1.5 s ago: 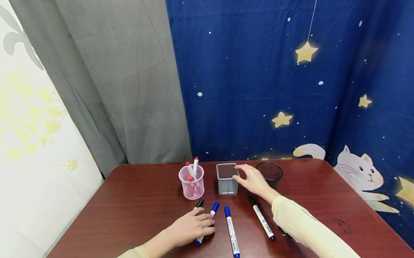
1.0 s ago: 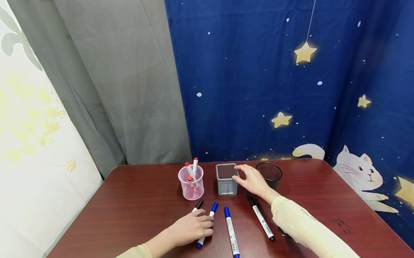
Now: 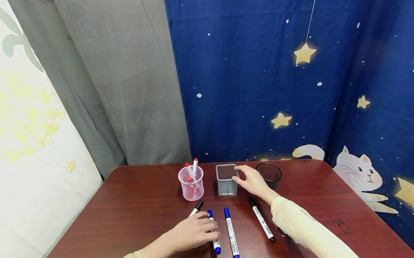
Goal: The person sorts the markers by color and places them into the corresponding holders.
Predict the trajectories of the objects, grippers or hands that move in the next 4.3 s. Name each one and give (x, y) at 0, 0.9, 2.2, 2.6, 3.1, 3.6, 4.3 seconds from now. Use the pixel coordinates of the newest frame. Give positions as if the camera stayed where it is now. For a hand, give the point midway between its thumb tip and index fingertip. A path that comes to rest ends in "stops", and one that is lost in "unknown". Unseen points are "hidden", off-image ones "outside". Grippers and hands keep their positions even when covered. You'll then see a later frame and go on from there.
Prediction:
blue-capped white marker: (214, 231) (218, 224) (213, 169) (215, 162) (220, 159) (220, 160) (228, 178)
left hand: (211, 236) (216, 224) (212, 165) (214, 158) (217, 155) (218, 156) (220, 160)

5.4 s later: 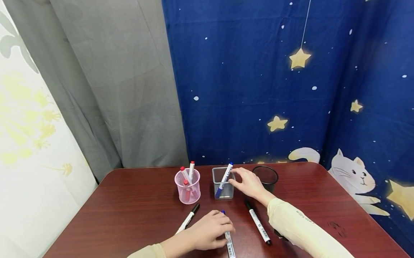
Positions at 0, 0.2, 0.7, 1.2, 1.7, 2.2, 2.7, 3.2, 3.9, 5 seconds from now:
blue-capped white marker: (228, 236) (227, 236) (227, 236) (226, 240) (225, 239) (225, 239) (226, 240) (226, 235) (224, 225) (218, 203)
left hand: (227, 238) (226, 245) (226, 250) (224, 248) (227, 245) (225, 244) (227, 245) (227, 239) (223, 224) (218, 200)

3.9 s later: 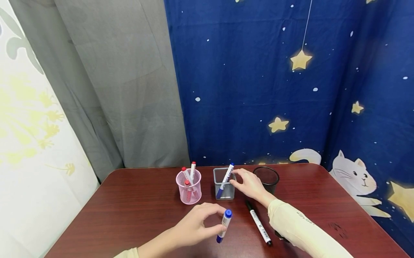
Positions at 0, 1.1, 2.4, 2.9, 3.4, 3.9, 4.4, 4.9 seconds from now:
blue-capped white marker: (224, 225) (219, 203) (217, 175) (218, 167) (218, 163) (220, 162) (223, 181) (223, 181)
left hand: (224, 224) (219, 200) (214, 170) (216, 160) (216, 157) (218, 155) (215, 155) (214, 170)

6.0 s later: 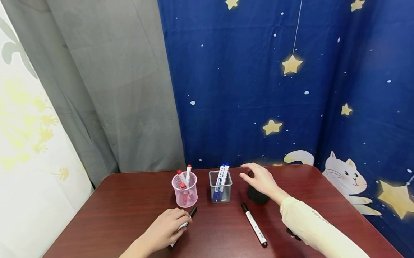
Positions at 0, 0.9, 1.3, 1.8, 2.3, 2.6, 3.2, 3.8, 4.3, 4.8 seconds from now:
black-capped white marker: (183, 226) (183, 227) (184, 227) (183, 228) (181, 233) (183, 232) (190, 231) (201, 219) (214, 208) (220, 191)
left hand: (185, 226) (181, 229) (182, 231) (179, 234) (179, 236) (179, 235) (185, 231) (199, 222) (211, 210) (218, 192)
right hand: (237, 171) (264, 174) (268, 176) stops

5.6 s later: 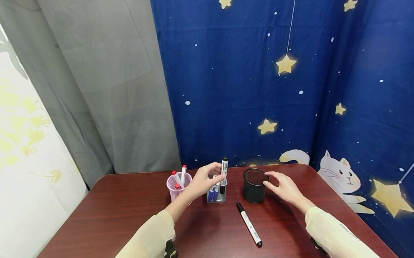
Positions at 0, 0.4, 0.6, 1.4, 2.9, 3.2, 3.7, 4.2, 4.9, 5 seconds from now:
black-capped white marker: (224, 175) (230, 171) (234, 170) (241, 167) (252, 163) (257, 179) stops
left hand: (222, 174) (228, 169) (231, 168) (240, 165) (251, 161) (249, 161) (244, 169) (244, 208) (250, 235) (250, 236)

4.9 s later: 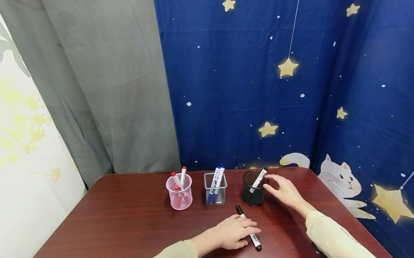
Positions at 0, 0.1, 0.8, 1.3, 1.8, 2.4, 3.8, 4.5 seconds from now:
black-capped white marker: (248, 227) (248, 227) (243, 233) (246, 240) (247, 233) (247, 220) (249, 176) (251, 169)
left hand: (250, 239) (250, 239) (243, 241) (244, 243) (247, 237) (247, 220) (248, 172) (251, 164)

